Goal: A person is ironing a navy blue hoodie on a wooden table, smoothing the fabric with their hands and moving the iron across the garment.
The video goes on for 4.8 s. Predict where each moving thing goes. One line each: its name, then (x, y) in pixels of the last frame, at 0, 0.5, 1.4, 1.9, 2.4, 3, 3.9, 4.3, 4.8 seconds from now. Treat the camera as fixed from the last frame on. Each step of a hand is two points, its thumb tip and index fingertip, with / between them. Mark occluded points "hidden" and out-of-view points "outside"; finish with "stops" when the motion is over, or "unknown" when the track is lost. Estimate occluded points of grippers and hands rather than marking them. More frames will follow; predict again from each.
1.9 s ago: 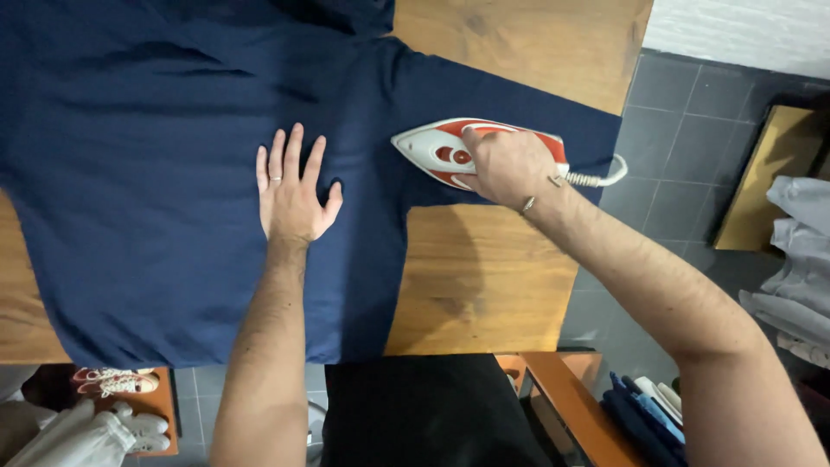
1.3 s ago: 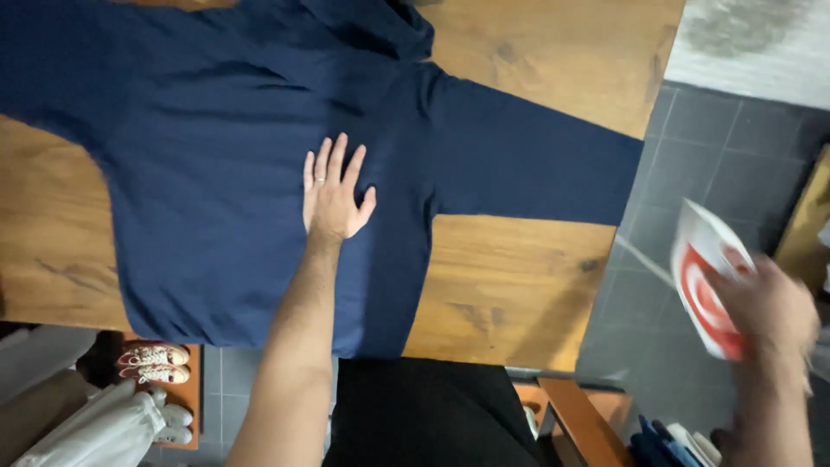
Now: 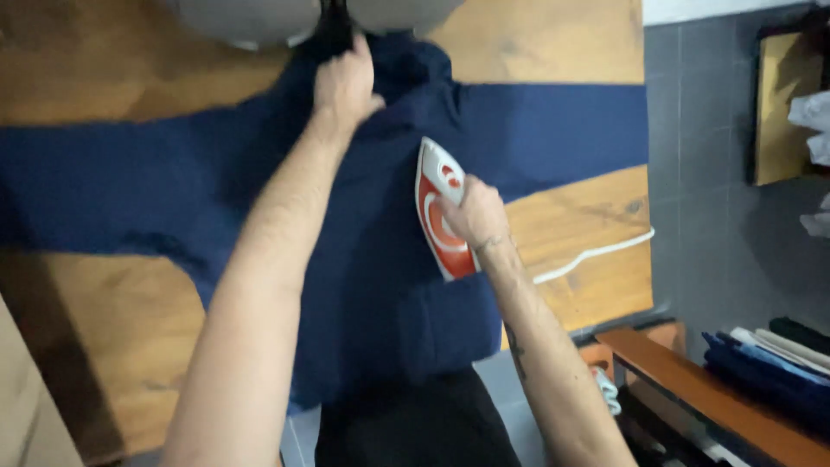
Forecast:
white and red iron: (445, 211) (437, 188) (436, 165) (437, 258) (469, 358) (489, 406) (372, 314) (331, 337) (308, 373)
left hand: (379, 103)/(354, 32) (319, 41)/(316, 19) (356, 163)/(363, 146) (353, 188)/(345, 144) (354, 186)/(319, 145) (256, 384)/(234, 367) (265, 378)/(258, 377) (257, 391)/(253, 386) (258, 386)/(257, 381)
right hand: (436, 199)/(461, 194) (427, 181)/(447, 176) (431, 143)/(452, 149) (404, 264)/(422, 230) (450, 379)/(458, 346) (481, 429)/(476, 383) (353, 318)/(358, 278) (308, 351)/(307, 310) (297, 400)/(283, 371)

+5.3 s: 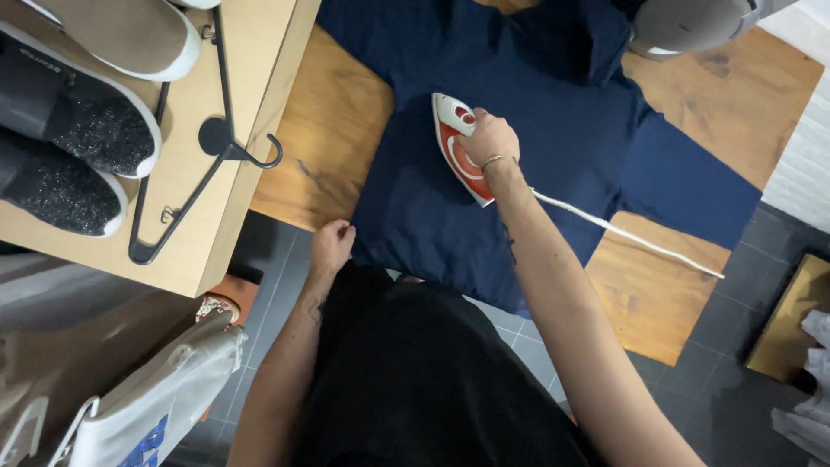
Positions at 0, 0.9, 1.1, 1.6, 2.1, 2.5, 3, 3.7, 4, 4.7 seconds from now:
white and red iron: (467, 147) (466, 133) (487, 101) (483, 102) (522, 58) (508, 61) (518, 48) (416, 10) outside (495, 129)
navy blue hoodie: (499, 169) (490, 170) (490, 168) (495, 173) (480, 165) (481, 156) (490, 164) stops
left hand: (355, 227)/(351, 226) (390, 86)/(385, 92) (392, 84)/(387, 91) (464, 6)/(460, 3) outside outside outside (343, 39)/(339, 51) (338, 30)/(334, 22) (346, 42)/(340, 32)
right hand: (454, 140)/(471, 117) (455, 137)/(466, 109) (485, 99)/(495, 73) (473, 110)/(488, 87) (521, 49)/(536, 36) (506, 66)/(511, 33) (510, 40)/(530, 28) (402, 8)/outside outside (485, 127)/(509, 106)

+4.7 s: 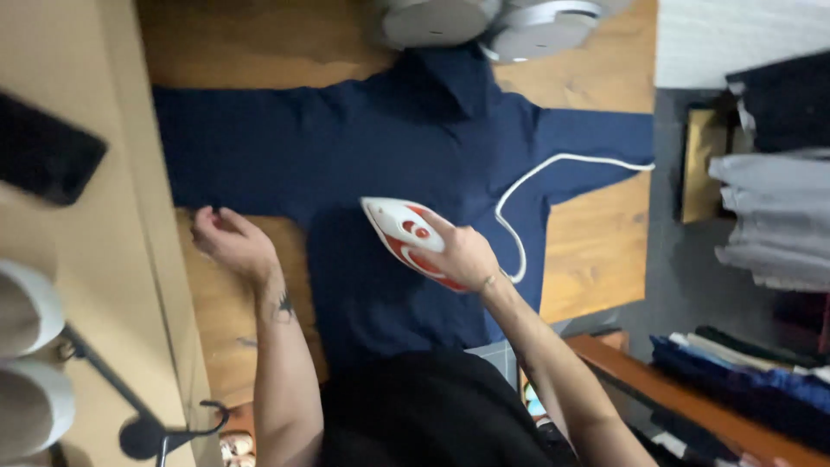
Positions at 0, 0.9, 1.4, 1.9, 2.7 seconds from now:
white and red iron: (418, 243) (513, 215) (517, 171) (513, 250) (585, 386)
left hand: (219, 213)/(206, 210) (427, 128)/(443, 118) (436, 129)/(445, 114) (447, 136)/(454, 109) (468, 288)/(479, 262)
right hand: (409, 251)/(418, 208) (504, 227)/(507, 194) (520, 156)/(526, 154) (495, 266)/(502, 234) (584, 414)/(598, 389)

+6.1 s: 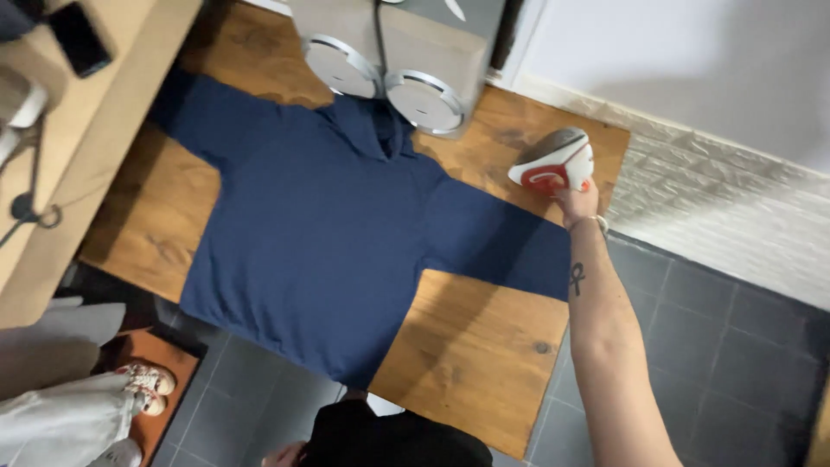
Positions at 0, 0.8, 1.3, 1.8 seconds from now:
white and red iron: (555, 165) (529, 180) stops
right hand: (550, 193)/(569, 170) outside outside outside

